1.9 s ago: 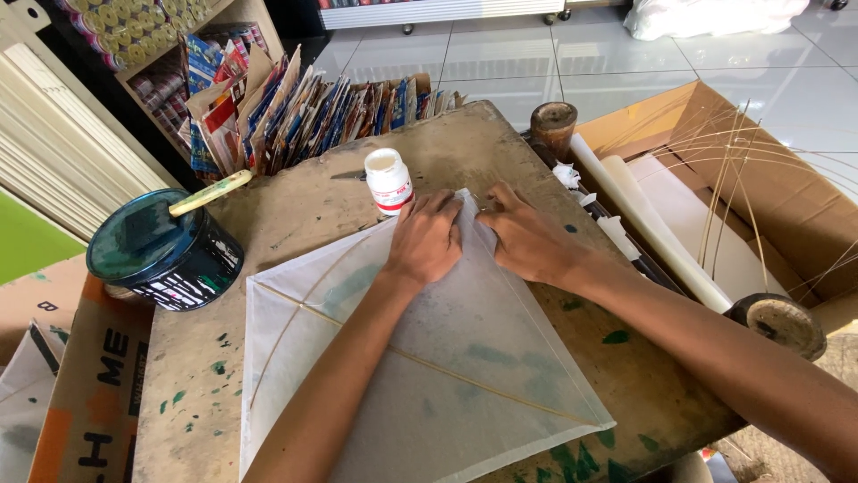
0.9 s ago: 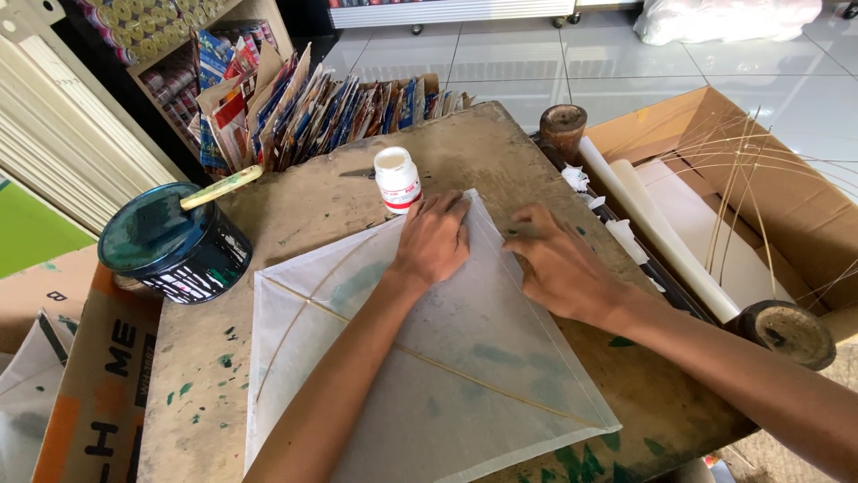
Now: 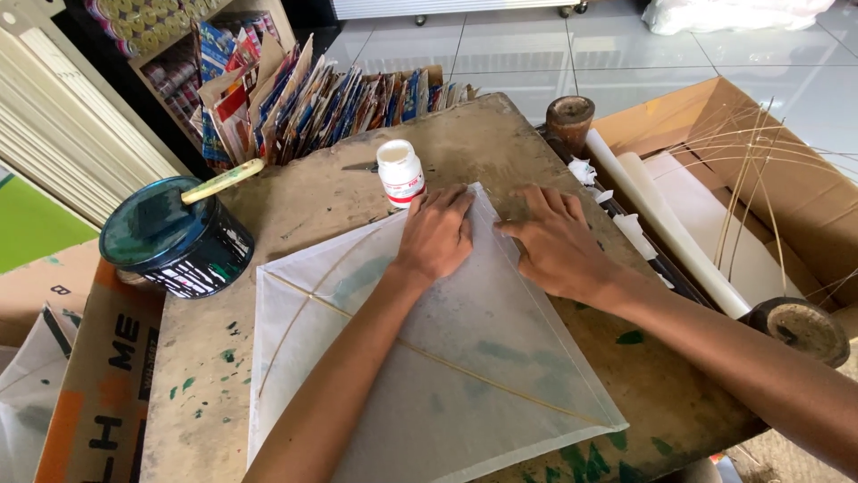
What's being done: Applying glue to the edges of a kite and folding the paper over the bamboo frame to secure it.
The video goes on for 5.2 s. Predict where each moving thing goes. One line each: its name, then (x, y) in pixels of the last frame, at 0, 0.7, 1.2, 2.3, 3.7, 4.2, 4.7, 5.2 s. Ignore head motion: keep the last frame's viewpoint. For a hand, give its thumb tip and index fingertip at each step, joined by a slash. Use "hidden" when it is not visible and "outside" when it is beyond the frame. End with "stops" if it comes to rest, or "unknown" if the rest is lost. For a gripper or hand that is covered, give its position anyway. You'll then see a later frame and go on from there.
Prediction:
white glue jar with red label: (401, 173) (401, 173) (402, 171) (494, 194) (430, 183) (415, 189) stops
left hand: (464, 220)/(474, 196) (462, 218)/(472, 193) (435, 193)/(365, 161) (487, 220)/(492, 166) (447, 210)/(412, 167) (449, 222)/(453, 204) (477, 264)/(500, 250) (481, 261)/(507, 251)
right hand: (532, 254)/(504, 239) (557, 270)/(529, 261) (528, 211)/(497, 173) (501, 232)/(514, 223) (541, 218)/(514, 182) (555, 253)/(520, 246) (536, 257)/(517, 251) (540, 268)/(513, 254)

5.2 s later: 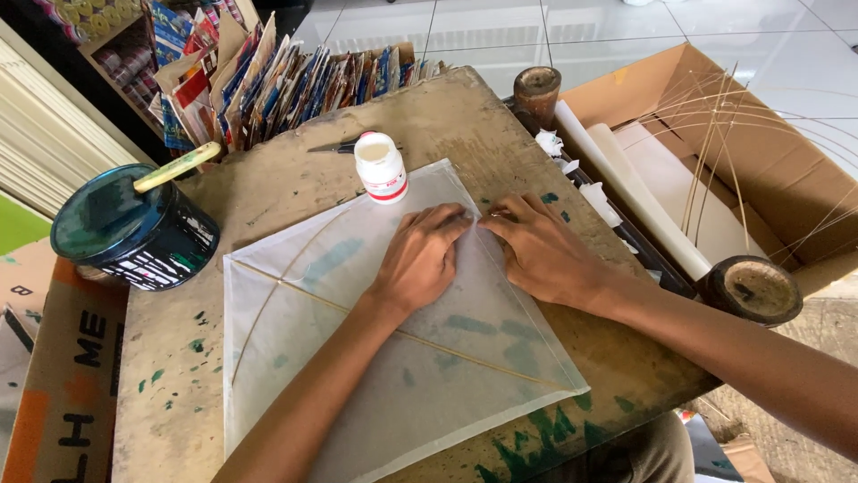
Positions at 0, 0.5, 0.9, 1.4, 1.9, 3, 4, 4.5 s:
white glue jar with red label: (381, 169) (381, 169) (381, 169) (381, 169) (381, 169) (381, 169) (379, 164) (414, 190)
left hand: (448, 236)/(475, 225) (448, 238)/(473, 227) (448, 236)/(473, 227) (445, 237)/(470, 227) (446, 235)/(471, 222) (448, 236)/(476, 229) (416, 185)/(351, 167) (425, 205)/(406, 159)
right hand: (507, 240)/(480, 228) (520, 254)/(488, 239) (525, 268)/(495, 254) (543, 291)/(505, 274) (509, 244)/(473, 223) (543, 283)/(504, 270) (449, 195)/(428, 152) (436, 230)/(426, 200)

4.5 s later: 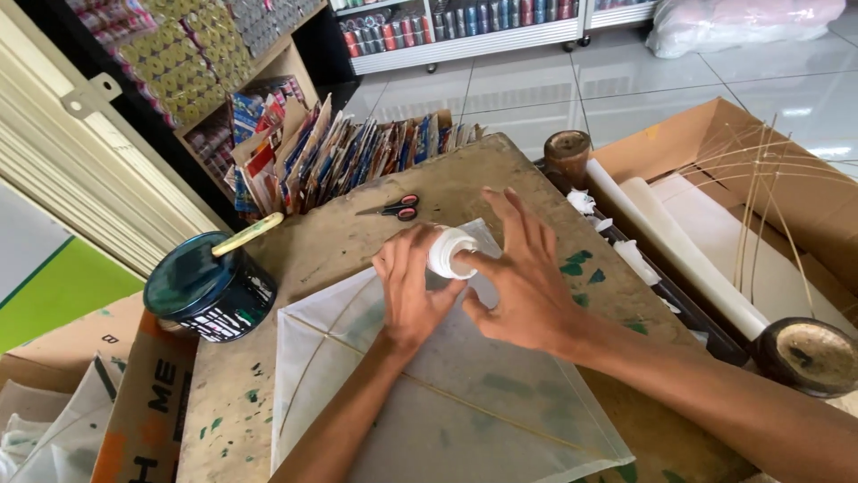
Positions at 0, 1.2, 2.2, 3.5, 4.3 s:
white glue jar with red label: (450, 254) (462, 262) (458, 252) (459, 251) (436, 243)
left hand: (461, 267)/(443, 228) (464, 274)/(460, 240) (456, 279)/(442, 229) (459, 280)/(444, 229) (475, 296)/(476, 297)
right hand: (471, 294)/(462, 266) (478, 296)/(486, 285) (514, 290)/(490, 247) (507, 290)/(476, 253) (583, 339)/(556, 322)

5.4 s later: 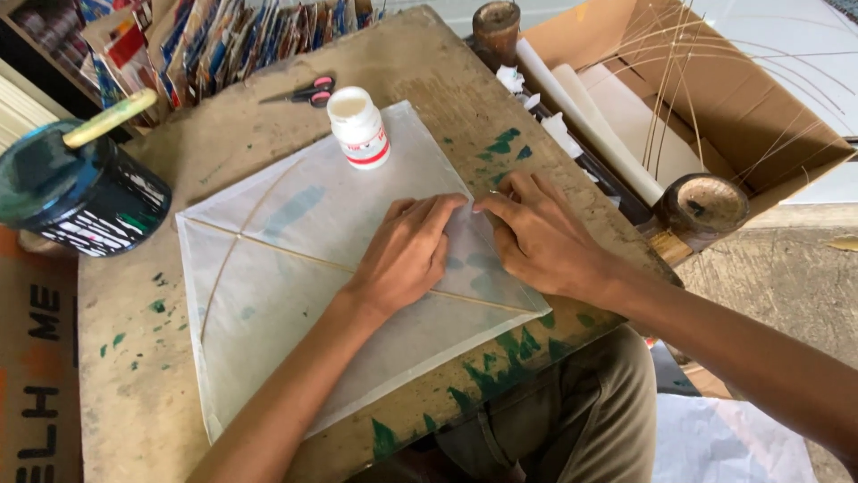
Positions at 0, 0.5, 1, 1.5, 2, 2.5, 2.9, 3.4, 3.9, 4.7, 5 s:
left hand: (435, 229)/(467, 203) (442, 250)/(469, 222) (443, 257)/(472, 224) (441, 255)/(470, 221) (443, 254)/(469, 218) (443, 254)/(469, 219) (446, 256)/(470, 219) (442, 263)/(457, 210) (439, 260)/(456, 220) (449, 274)/(492, 259) (447, 271)/(490, 259)
right hand: (500, 224)/(477, 209) (503, 232)/(473, 212) (512, 240)/(480, 226) (549, 283)/(504, 261) (568, 307)/(518, 289) (604, 350)/(542, 319) (614, 344)/(559, 303) (510, 234)/(465, 212) (503, 230)/(469, 218) (564, 291)/(508, 270) (564, 303)/(515, 290)

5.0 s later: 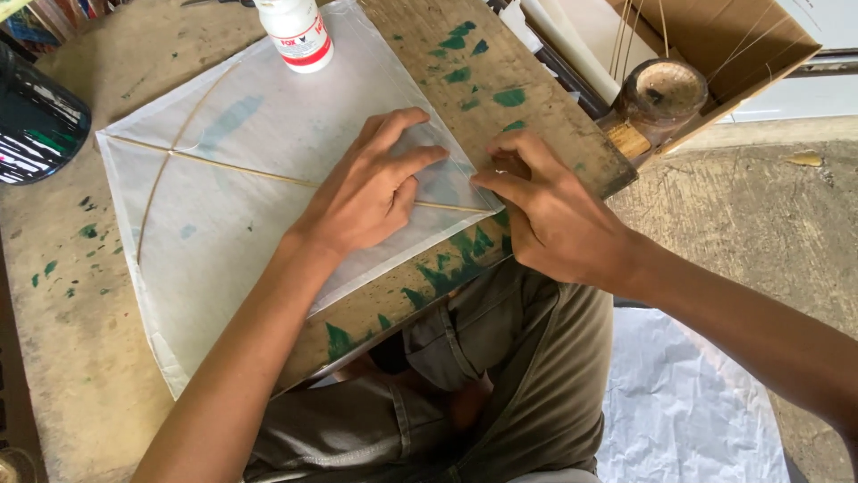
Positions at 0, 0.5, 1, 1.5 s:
right hand: (519, 193)/(468, 184) (542, 204)/(478, 177) (555, 239)/(499, 206) (518, 200)/(489, 197)

